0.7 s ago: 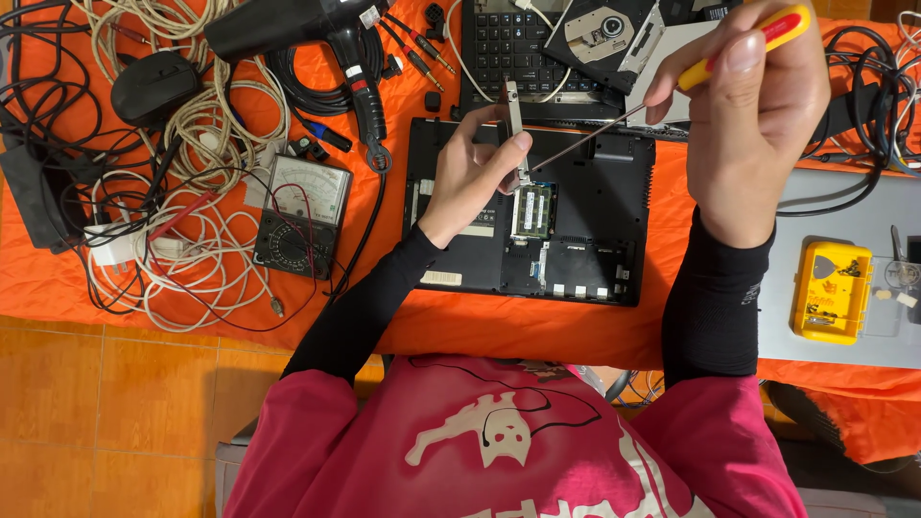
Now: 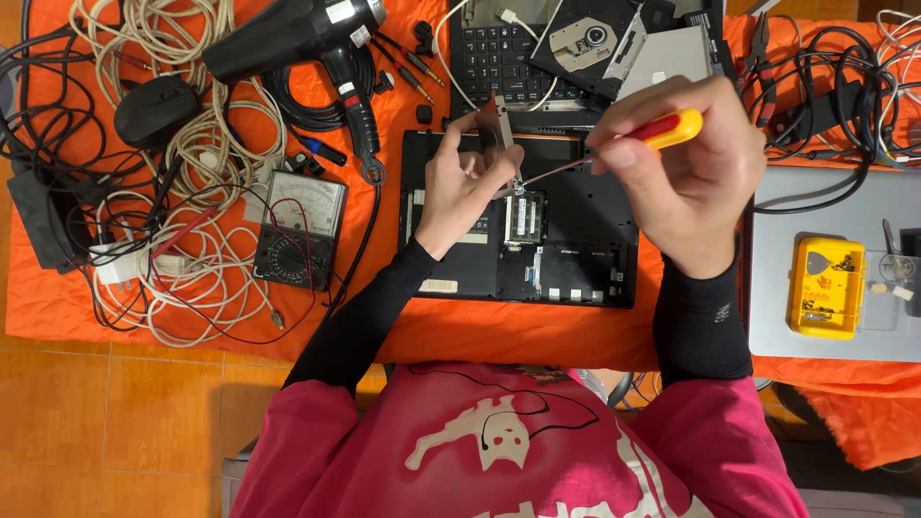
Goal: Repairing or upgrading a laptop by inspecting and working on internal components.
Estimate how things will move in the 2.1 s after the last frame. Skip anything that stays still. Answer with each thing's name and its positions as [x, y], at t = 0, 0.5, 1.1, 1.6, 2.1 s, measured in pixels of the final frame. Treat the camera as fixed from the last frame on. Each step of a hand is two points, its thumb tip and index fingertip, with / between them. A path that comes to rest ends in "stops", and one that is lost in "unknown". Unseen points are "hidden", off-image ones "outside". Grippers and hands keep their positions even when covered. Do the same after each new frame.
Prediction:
yellow and red screwdriver: [610, 148] [603, 149] [594, 164] stops
right hand: [612, 139]/[644, 126] [623, 140]/[641, 77] [606, 162]/[629, 117] [600, 161]/[616, 126] [612, 161]/[625, 118]

